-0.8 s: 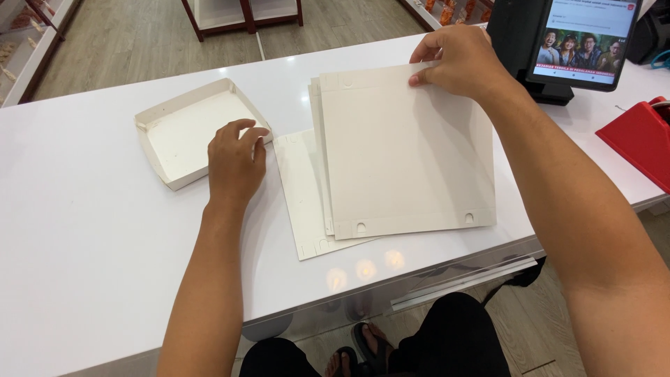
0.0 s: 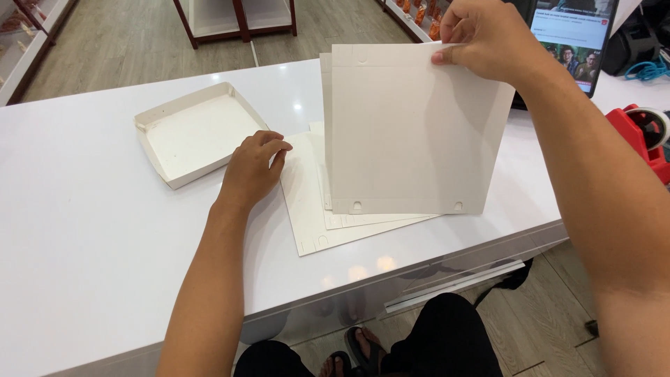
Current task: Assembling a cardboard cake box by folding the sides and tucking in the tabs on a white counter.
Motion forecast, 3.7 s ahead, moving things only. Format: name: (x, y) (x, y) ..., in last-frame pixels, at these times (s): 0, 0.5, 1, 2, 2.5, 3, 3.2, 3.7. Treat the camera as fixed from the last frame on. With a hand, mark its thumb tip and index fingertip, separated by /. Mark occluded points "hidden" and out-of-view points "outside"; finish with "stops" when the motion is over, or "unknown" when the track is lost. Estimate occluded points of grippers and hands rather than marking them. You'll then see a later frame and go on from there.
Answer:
flat white cardboard box sheet: (414, 131) (407, 130) (406, 122) (382, 125) (414, 118) (401, 121) (395, 116) (379, 128)
flat white cardboard box sheet: (403, 134) (398, 130) (399, 120) (378, 123) (331, 137) (319, 126) (314, 105) hidden
left hand: (280, 154)/(289, 150) (279, 154)/(289, 152) (280, 155)/(290, 152) (310, 136)/(315, 132) (309, 150)/(308, 149) (306, 146)/(310, 129) (296, 130)/(288, 114) (307, 132)/(317, 132)
right hand: (435, 61)/(448, 46) (440, 43)/(444, 42) (443, 36)/(437, 26) (454, 153)/(458, 152) (496, 141)/(490, 144) (469, 150)/(477, 145) (463, 155)/(468, 150) (451, 161)/(461, 144)

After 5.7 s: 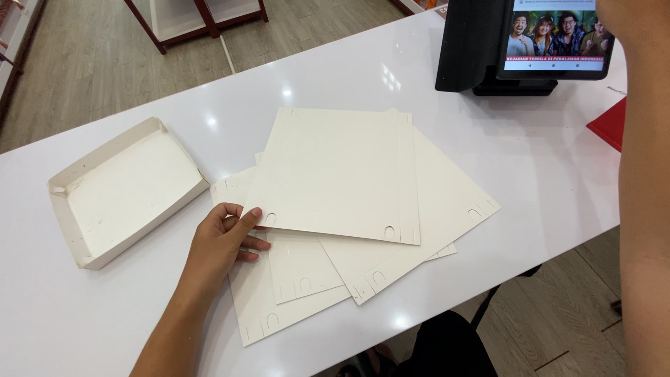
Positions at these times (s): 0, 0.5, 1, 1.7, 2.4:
flat white cardboard box sheet: (340, 173) (340, 174) (310, 168) (194, 91) (202, 109)
left hand: (259, 208)/(253, 218) (259, 211)/(246, 224) (223, 205)/(215, 194) (128, 210)/(121, 190) (155, 204)/(153, 203)

